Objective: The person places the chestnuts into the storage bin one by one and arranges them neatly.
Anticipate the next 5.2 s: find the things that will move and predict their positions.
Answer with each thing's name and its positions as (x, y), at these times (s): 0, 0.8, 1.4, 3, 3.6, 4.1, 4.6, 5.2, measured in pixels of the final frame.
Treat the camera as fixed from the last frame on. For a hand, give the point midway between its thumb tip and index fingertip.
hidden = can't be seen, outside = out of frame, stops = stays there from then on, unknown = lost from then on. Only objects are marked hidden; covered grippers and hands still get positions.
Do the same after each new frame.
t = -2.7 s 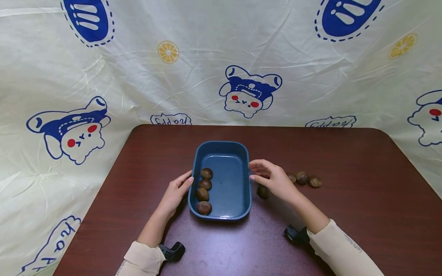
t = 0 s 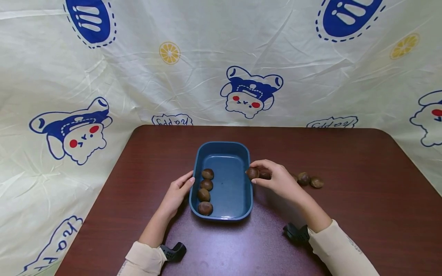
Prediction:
brown chestnut: (252, 173) (225, 159) (213, 159) (209, 164) stops
right hand: (258, 172) (231, 159) (220, 157) (218, 161) (218, 155) (222, 150) (241, 146) (275, 149)

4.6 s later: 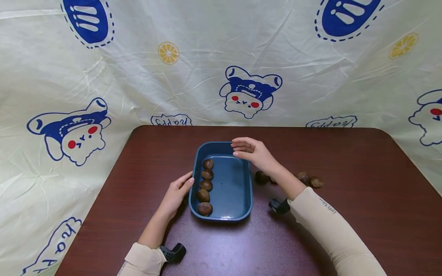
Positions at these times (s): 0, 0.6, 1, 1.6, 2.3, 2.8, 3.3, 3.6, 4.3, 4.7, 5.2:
brown chestnut: (316, 182) (316, 182) (316, 182) (316, 182) (315, 181) (315, 181) (314, 175) (306, 170) (271, 167) (248, 170) (223, 186)
right hand: (240, 146) (275, 149) (304, 156) (320, 170) (317, 179) (319, 177) (318, 172) (310, 167) (276, 167) (253, 170) (227, 187)

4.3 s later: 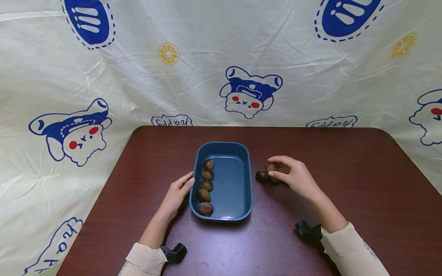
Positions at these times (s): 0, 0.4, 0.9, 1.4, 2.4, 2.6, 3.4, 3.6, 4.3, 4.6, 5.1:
brown chestnut: (271, 167) (248, 170) (223, 186) (220, 202) (223, 209) stops
right hand: (276, 167) (253, 170) (228, 187) (224, 203) (223, 201) (221, 196) (239, 177) (248, 173) (292, 161) (300, 163) (306, 171)

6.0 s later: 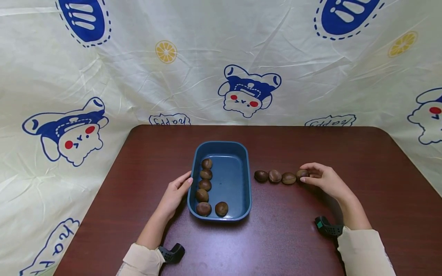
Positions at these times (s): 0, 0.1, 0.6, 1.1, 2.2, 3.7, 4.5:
brown chestnut: (302, 175) (302, 173) (301, 168) (291, 164) (236, 175) (217, 193) (218, 194)
right hand: (307, 172) (307, 171) (306, 166) (297, 163) (241, 175) (223, 193) (221, 178)

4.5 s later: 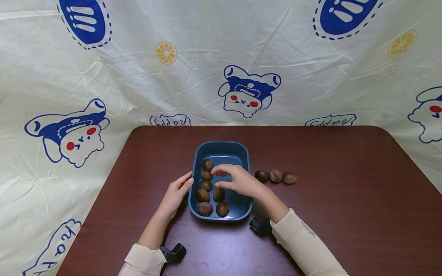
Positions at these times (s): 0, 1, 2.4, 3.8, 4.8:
brown chestnut: (289, 178) hidden (289, 177) (284, 167) (249, 163)
right hand: (221, 178) (258, 164) (292, 176) (290, 165) (254, 162)

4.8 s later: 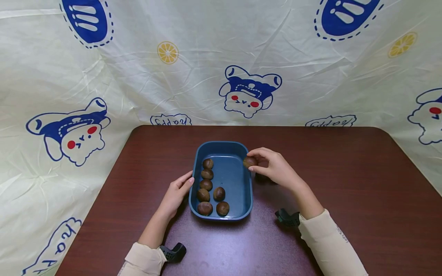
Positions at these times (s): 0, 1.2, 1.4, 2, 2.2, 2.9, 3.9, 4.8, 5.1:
brown chestnut: (249, 163) (220, 181) stops
right hand: (255, 162) (225, 180) (225, 180) (225, 180) (223, 178) (238, 162) (273, 163) (279, 175) (281, 174)

